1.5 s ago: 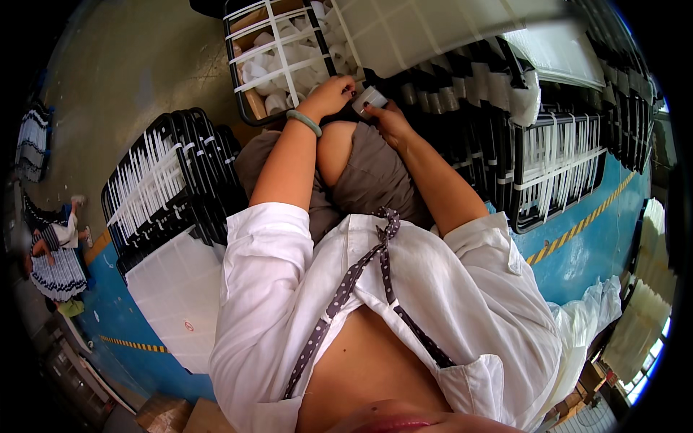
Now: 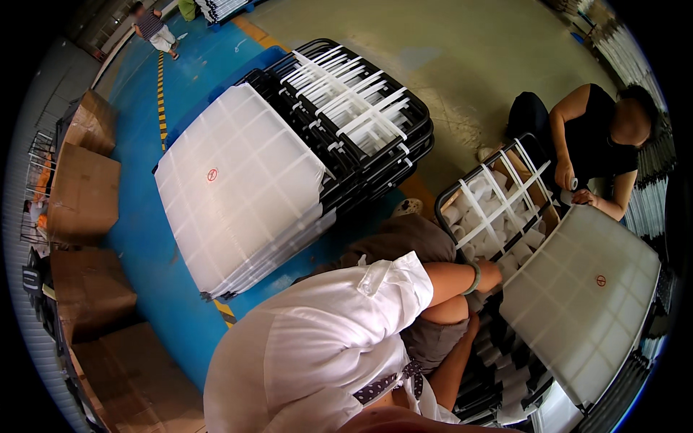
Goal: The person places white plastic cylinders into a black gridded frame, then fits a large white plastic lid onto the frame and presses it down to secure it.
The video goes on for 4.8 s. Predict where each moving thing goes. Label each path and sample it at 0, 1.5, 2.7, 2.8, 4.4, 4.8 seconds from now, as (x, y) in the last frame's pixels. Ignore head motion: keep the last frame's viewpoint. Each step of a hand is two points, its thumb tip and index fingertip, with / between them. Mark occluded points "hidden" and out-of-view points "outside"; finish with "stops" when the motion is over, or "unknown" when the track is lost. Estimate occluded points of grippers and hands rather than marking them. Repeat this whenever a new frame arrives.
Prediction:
white tape roll: hidden hidden (483, 284) (484, 284) (487, 272) (481, 262)
left hand: (485, 285)/(489, 284) (484, 299)/(487, 300) (475, 286)/(495, 281) (475, 286)/(495, 281) (480, 275)/(496, 271) (471, 271)/(484, 266)
right hand: (475, 305)/(472, 300) (489, 307)/(484, 299) (495, 312)/(493, 291) (494, 313)/(490, 292) (471, 284)/(480, 286) (470, 271)/(480, 279)

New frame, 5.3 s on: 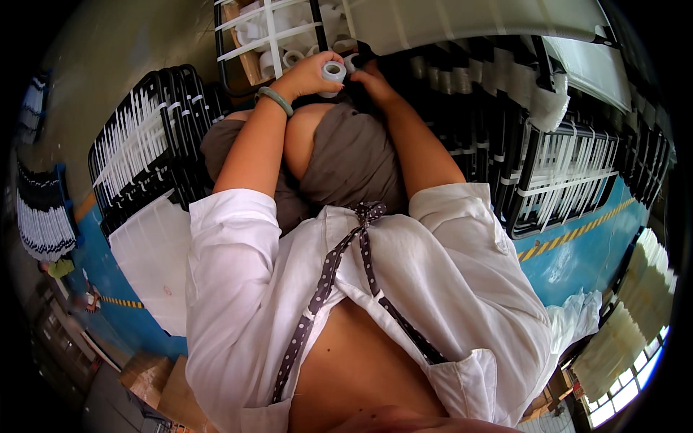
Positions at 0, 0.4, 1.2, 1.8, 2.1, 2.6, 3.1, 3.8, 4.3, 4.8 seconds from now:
white tape roll: (332, 73) (315, 63) (328, 82) (342, 85) (350, 78) (356, 75) (360, 68) (340, 61) (334, 58) (328, 50)
left hand: (337, 87)/(341, 66) (316, 76)/(322, 60) (338, 100)/(335, 74) (330, 98)/(339, 74) (332, 82)/(329, 63) (339, 73)/(341, 53) (338, 72)/(339, 55) (347, 76)/(347, 57) (345, 72)/(340, 52) (342, 79)/(335, 25)
right hand: (347, 69)/(353, 55) (340, 74)/(351, 63) (352, 74)/(349, 63) (331, 96)/(342, 76) (342, 90)/(351, 69) (345, 89)/(358, 67) (352, 79)/(367, 58) (363, 70)/(365, 60) (352, 63)/(348, 51) (346, 60)/(344, 46)

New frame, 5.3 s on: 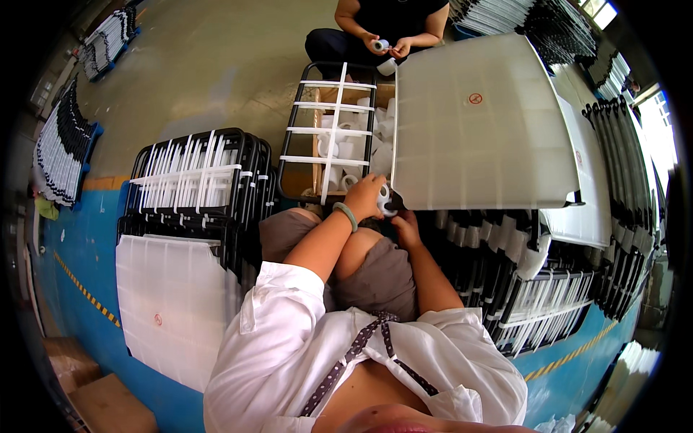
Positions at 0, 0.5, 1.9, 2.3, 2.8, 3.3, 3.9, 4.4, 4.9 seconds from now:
black strapped frame with white panel: (444, 130) (444, 130) (459, 123) (498, 135) (578, 203) (552, 236) (562, 141) (472, 3) (625, 219)
white tape roll: (384, 194) (373, 207) (347, 318) (352, 322) (373, 347) hidden hidden hidden hidden
left hand: (380, 214)/(383, 183) (367, 216)/(373, 199) (347, 302)/(361, 283) (347, 320)/(361, 295) (432, 211)/(456, 157) (540, 215)/(570, 197) (657, 261)/(664, 193) outside/(627, 368) (423, 418)/(414, 358)
right hand: (390, 217)/(390, 201) (379, 208)/(383, 206) (432, 174)/(442, 163) (460, 198)/(475, 172) (599, 340)/(619, 307) unknown

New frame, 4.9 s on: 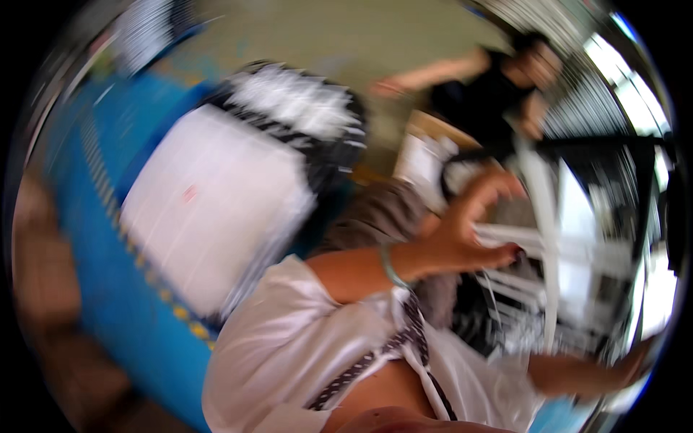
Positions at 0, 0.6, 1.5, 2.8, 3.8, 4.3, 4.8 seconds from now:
black strapped frame with white panel: (606, 249) (595, 304) (594, 280) (574, 274) (580, 263) (568, 259) (575, 242)
left hand: (516, 257)/(523, 189) (495, 280)/(502, 274) (470, 349)/(473, 340) (492, 337)/(475, 336) (501, 326)/(521, 311) (473, 315)/(493, 307) (354, 225)/(357, 209)

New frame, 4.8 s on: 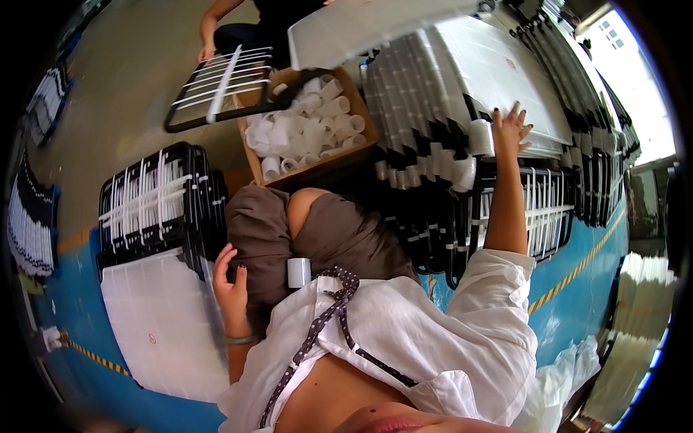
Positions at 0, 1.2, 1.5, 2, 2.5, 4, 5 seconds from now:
black strapped frame with white panel: (330, 38) (356, 104) (364, 110) stops
white foam wrap strip: hidden hidden hidden (270, 141) (260, 135) (292, 136) (278, 134)
left hand: (243, 268)/(234, 251) (234, 137)/(232, 131) (227, 131)/(219, 128) (224, 132)/(219, 131) (235, 127)/(234, 124) (276, 138)/(276, 116) (268, 120)/(266, 110)
right hand: (495, 111)/(519, 105) (284, 167)/(277, 156) (281, 139)/(278, 136) (276, 144)/(281, 135) (278, 133)/(284, 129) (314, 141)/(320, 127) (286, 159)/(299, 150)

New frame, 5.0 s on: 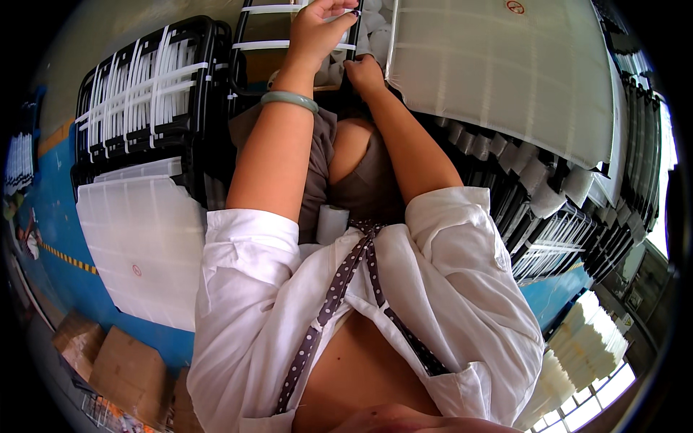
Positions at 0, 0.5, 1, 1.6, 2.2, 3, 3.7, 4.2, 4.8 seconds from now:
black strapped frame with white panel: (460, 65) (460, 65) (460, 65) (456, 79) (456, 78) (462, 95) stops
white foam wrap strip: (349, 32) (365, 43) (359, 61) (355, 58) (360, 78) (364, 93) (366, 101) (359, 105) (363, 94)
left hand: (351, 15)/(351, 1) (360, 53)/(377, 28) (352, 60)/(356, 44) (353, 59)/(347, 41) (352, 89)/(369, 70) (358, 100)/(368, 84) (361, 100)/(371, 83) (358, 96)/(367, 81) (349, 92)/(362, 82)
right hand: (343, 63)/(359, 56) (372, 59)/(372, 46) (405, 107)/(394, 112) (367, 105)/(370, 101) (367, 102)/(378, 90) (349, 109)/(352, 107) (360, 122)/(366, 117) (355, 112)/(352, 109) (353, 118)/(349, 103)

